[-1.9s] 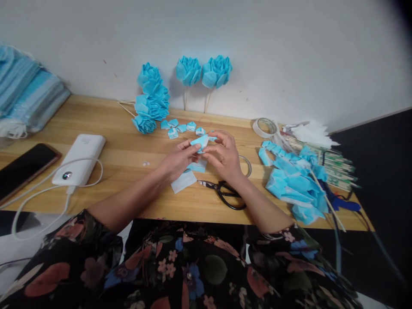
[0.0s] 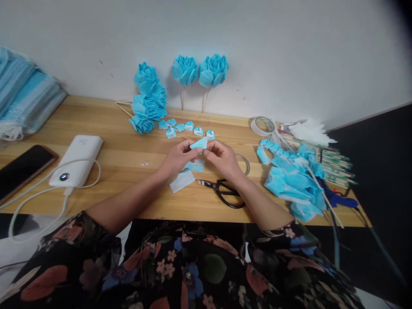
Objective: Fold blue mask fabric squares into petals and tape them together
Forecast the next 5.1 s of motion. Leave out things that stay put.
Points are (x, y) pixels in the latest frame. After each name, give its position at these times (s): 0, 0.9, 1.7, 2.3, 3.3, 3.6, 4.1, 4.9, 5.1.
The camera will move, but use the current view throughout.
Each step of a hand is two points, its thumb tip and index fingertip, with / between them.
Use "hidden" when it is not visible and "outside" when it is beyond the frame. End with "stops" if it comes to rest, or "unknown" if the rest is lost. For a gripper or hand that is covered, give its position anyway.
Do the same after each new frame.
right hand: (201, 152)/(206, 154) (208, 148)/(205, 150) (206, 149)/(197, 147) (211, 147)/(200, 141) (205, 149)/(208, 154) (209, 146)/(211, 152) (205, 150)/(208, 154) (206, 150)/(209, 155) (207, 147)/(208, 152)

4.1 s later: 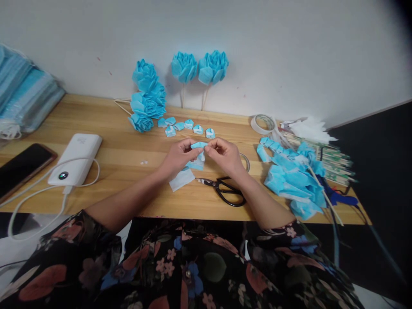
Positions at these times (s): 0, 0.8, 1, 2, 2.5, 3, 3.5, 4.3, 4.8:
right hand: (204, 148)/(208, 152) (205, 148)/(208, 153) (207, 145)/(208, 150) (202, 149)/(203, 150) (202, 149)/(201, 142) (205, 149)/(207, 152) stops

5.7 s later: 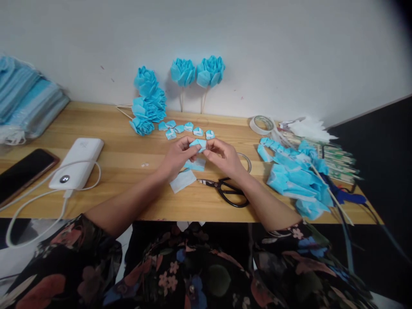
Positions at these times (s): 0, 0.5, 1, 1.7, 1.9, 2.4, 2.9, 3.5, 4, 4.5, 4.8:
blue mask fabric petal piece: (199, 145) (198, 145) (201, 149) (204, 154) (204, 153) (204, 153) (203, 151) (203, 154) (208, 151) stops
left hand: (202, 146)/(197, 148) (200, 145)/(195, 146) (204, 149)/(199, 149) (207, 153)/(204, 153) (206, 151)/(203, 153) (208, 153)/(204, 155) (206, 151)/(201, 153) (208, 157)/(203, 159) (210, 155)/(206, 158) stops
right hand: (203, 151)/(207, 154) (204, 152)/(204, 152) (212, 151)/(206, 134) (212, 144)/(209, 147) (212, 150)/(205, 145) (209, 152)/(204, 142) (210, 150)/(205, 136) (206, 155)/(201, 143) (211, 150)/(207, 136) (210, 150)/(204, 138) (209, 151)/(203, 138)

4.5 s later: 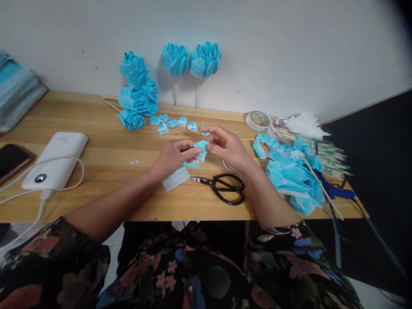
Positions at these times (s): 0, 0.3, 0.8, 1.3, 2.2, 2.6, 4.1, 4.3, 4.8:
blue mask fabric petal piece: (201, 148) (200, 149) (197, 145) (197, 145) (197, 145) (194, 139) stops
left hand: (205, 151)/(196, 156) (204, 151)/(196, 154) (199, 142)/(192, 149) (201, 144)/(192, 150) (202, 144)/(193, 150) (196, 137)/(187, 145) (197, 139)/(192, 144) (197, 137)/(193, 143) (197, 144)/(192, 146)
right hand: (204, 146)/(198, 133) (203, 147)/(197, 133) (207, 140)/(206, 126) (202, 148)/(196, 131) (202, 142)/(199, 132) (206, 142)/(200, 127) (198, 143)/(204, 144) (198, 144)/(203, 134) (195, 147)/(196, 128)

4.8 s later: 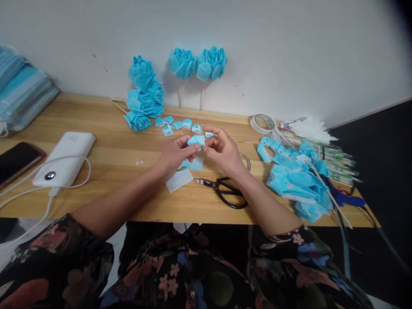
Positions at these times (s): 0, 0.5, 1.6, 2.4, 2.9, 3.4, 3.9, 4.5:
small white tape strip: hidden hidden (216, 167) (207, 150) (203, 150) (201, 151) (199, 151) hidden
right hand: (200, 149)/(201, 131) (211, 158)/(208, 156) (218, 169)/(217, 171) (207, 151)/(203, 133) (213, 143)/(210, 146) (210, 146)/(204, 148) (207, 148)/(201, 151) (207, 152)/(196, 148)

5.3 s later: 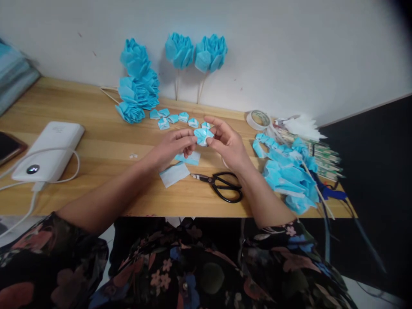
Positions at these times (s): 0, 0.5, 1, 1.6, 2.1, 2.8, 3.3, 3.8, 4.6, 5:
blue mask fabric petal piece: (203, 136) (198, 136) (204, 133) (201, 133) (199, 135) (197, 135) (193, 127) (192, 126) (195, 128) (198, 135)
small white tape strip: hidden hidden hidden hidden hidden hidden (195, 176) (194, 175) (197, 136) (200, 142)
left hand: (200, 140)/(194, 147) (200, 143)/(194, 146) (200, 135)/(194, 141) (198, 141)/(191, 144) (197, 141)/(190, 144) (195, 141)/(190, 145) (192, 133)/(186, 139) (191, 132)/(185, 138) (193, 136)/(188, 141) (196, 140)/(189, 145)
right hand: (203, 139)/(201, 119) (201, 140)/(199, 122) (202, 141)/(200, 121) (202, 141)/(199, 122) (201, 142)/(197, 123) (209, 130)/(204, 120) (200, 159)/(201, 163) (198, 172)/(196, 179) (218, 132)/(213, 135) (213, 134)/(207, 136)

